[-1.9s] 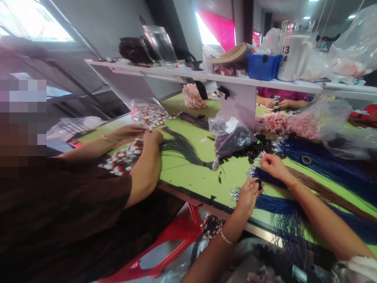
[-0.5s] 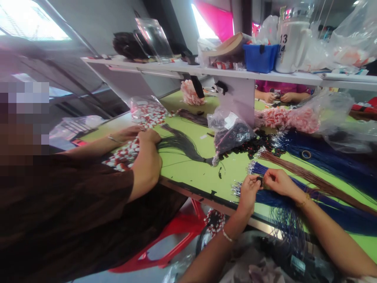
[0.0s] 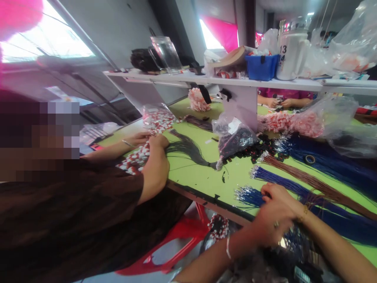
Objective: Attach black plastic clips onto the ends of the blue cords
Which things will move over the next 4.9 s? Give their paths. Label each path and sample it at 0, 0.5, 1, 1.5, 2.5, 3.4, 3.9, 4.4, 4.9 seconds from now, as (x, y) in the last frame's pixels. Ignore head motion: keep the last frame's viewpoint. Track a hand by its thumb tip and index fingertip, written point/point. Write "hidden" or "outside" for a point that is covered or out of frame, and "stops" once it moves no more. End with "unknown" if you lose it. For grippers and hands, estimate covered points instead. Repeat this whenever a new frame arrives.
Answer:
black plastic clip: hidden hidden (237, 163) (250, 178) (252, 182) (252, 187) (258, 184) stops
left hand: (288, 223)/(296, 219) (254, 162)/(252, 159) (238, 163)/(236, 158) (249, 179)/(249, 173) (252, 183)/(250, 177) (253, 186)/(252, 182) (258, 182)/(257, 179) stops
right hand: (265, 199)/(264, 198) (265, 193)/(265, 196) (258, 187)/(261, 190) (259, 182)/(261, 186) (259, 184)/(261, 189) (271, 173)/(272, 174) (268, 168)/(267, 169) (263, 167)/(263, 170) (263, 186)/(264, 187)

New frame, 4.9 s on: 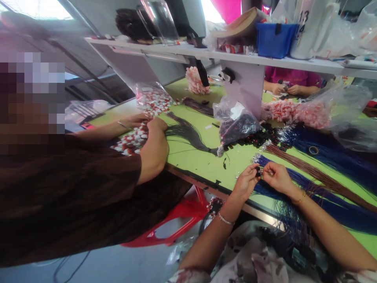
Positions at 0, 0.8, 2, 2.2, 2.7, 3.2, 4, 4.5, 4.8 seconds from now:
black plastic clip: (259, 171) (260, 173) (263, 172) (262, 172) (263, 172) (263, 173) (263, 175) (263, 185) hidden
left hand: (258, 171)/(258, 166) (261, 172)/(258, 168) (263, 171)/(262, 168) (262, 171)/(261, 168) (262, 171)/(261, 167) (264, 172)/(262, 168) (265, 174)/(263, 170) (269, 187)/(268, 181) (305, 268)/(318, 267)
right hand: (265, 174)/(266, 176) (264, 175)/(265, 177) (270, 149)/(270, 152) (268, 160)/(268, 163) (269, 173)/(271, 176) (268, 174)/(269, 176) (268, 174)/(269, 178) (272, 170)/(275, 177) (262, 189)/(263, 185)

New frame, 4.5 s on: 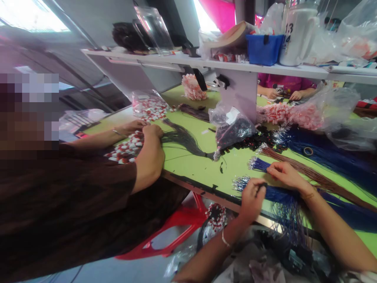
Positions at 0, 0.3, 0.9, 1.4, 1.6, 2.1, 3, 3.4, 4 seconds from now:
left hand: (265, 189)/(264, 183) (302, 268)/(315, 266) (245, 140)/(234, 131) (241, 143)/(244, 140) (236, 147)/(239, 143) (242, 160)/(242, 154) (252, 175)/(252, 169) (253, 175)/(254, 169) (256, 178)/(254, 173)
right hand: (268, 172)/(271, 179) (260, 191)/(260, 187) (256, 188)/(259, 186) (259, 189)/(260, 186) (261, 186)/(261, 188) (263, 181)/(265, 185) (261, 178)/(262, 180) (262, 181)/(263, 183) (259, 182)/(260, 185)

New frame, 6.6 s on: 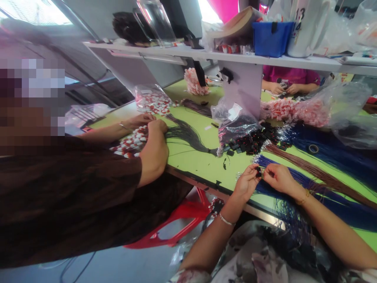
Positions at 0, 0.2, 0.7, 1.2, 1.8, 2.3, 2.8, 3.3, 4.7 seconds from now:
left hand: (258, 172)/(257, 166) (257, 171)/(257, 167) (259, 172)/(257, 167) (260, 173)/(258, 168) (266, 170)/(264, 166) stops
right hand: (266, 174)/(268, 179) (266, 174)/(268, 178) (266, 174)/(268, 179) (264, 174)/(265, 179) (282, 152)/(281, 154) (287, 152)/(287, 155) (288, 153)/(289, 156) (290, 151)/(291, 153) (271, 173)/(272, 175)

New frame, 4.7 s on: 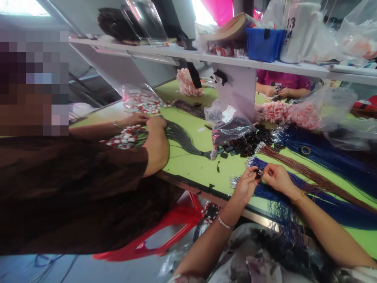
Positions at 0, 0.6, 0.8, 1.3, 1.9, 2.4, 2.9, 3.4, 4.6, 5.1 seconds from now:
black plastic clip: hidden hidden hidden hidden hidden hidden (230, 163) (241, 172) (226, 163) (223, 163)
left hand: (257, 174)/(257, 169) (260, 174)/(259, 170) (261, 174)/(260, 171) (262, 174)/(260, 171) (284, 225)/(292, 225) (225, 158)/(228, 159) (230, 161)/(229, 157) (241, 171)/(241, 166) (227, 164)/(226, 159) (233, 154)/(236, 153)
right hand: (265, 175)/(266, 177) (265, 175)/(266, 179) (265, 176)/(266, 179) (265, 176)/(266, 180) (259, 197)/(259, 195) (261, 185)/(263, 189) (254, 176)/(255, 177) (249, 173)/(252, 177) (261, 173)/(262, 177) (261, 175)/(262, 178)

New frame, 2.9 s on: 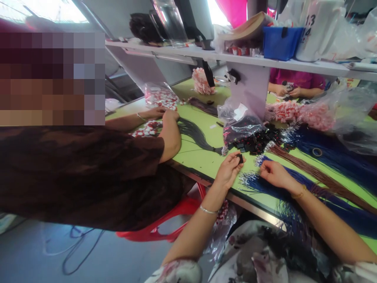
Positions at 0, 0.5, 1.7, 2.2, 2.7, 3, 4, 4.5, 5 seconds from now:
black plastic clip: (240, 159) (251, 169) (236, 160) (233, 159) (230, 159) stops
black plastic clip: hidden hidden hidden hidden (243, 152) (250, 161) (258, 171) (258, 177) (256, 172)
left hand: (240, 157)/(239, 153) (250, 168)/(251, 163) (237, 160)/(236, 156) (242, 151)/(245, 150) (247, 157)/(245, 151) (248, 160)/(246, 160) (259, 174)/(257, 166) (261, 179)/(258, 172) (257, 171)/(255, 167)
right hand: (263, 173)/(264, 175) (259, 170)/(262, 174) (270, 171)/(271, 175) (270, 173)/(270, 176) (269, 171)/(270, 175) (266, 170)/(267, 175) (265, 176)/(266, 179) (262, 179)/(264, 184) (279, 162)/(280, 164)

